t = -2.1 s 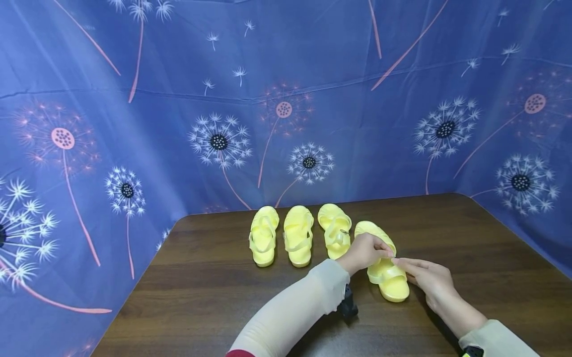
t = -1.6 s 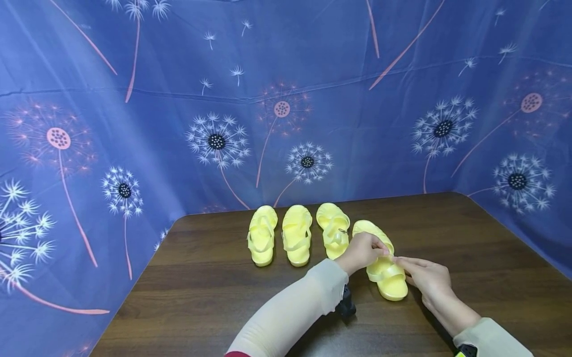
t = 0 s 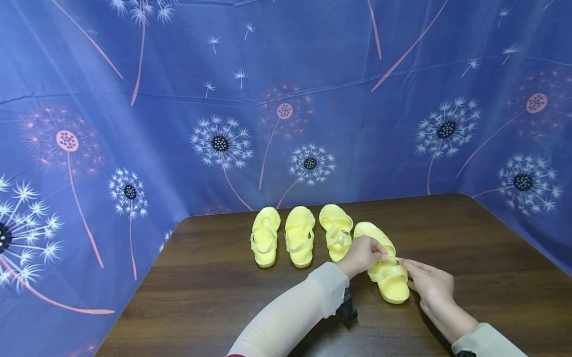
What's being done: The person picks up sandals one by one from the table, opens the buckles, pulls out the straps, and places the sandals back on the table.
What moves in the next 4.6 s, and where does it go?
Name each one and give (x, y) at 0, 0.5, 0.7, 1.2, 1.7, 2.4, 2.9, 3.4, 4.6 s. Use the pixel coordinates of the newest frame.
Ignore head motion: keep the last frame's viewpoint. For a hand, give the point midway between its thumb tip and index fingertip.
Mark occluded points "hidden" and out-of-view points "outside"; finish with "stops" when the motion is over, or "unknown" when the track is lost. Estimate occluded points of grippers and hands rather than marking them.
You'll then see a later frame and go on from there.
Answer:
left hand: (394, 259) (390, 255) (398, 251) (407, 259) (401, 257) (393, 254) (383, 235) (372, 244) (382, 275)

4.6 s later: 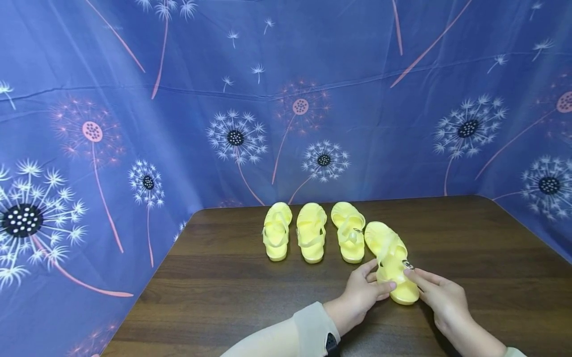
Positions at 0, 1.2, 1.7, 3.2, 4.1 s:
yellow sandal: (392, 263) (396, 257) (396, 254) (393, 243) (390, 237)
left hand: (396, 274) (402, 271) (401, 267) (396, 256) (397, 249)
right hand: (419, 271) (420, 268) (419, 267) (414, 255) (412, 248)

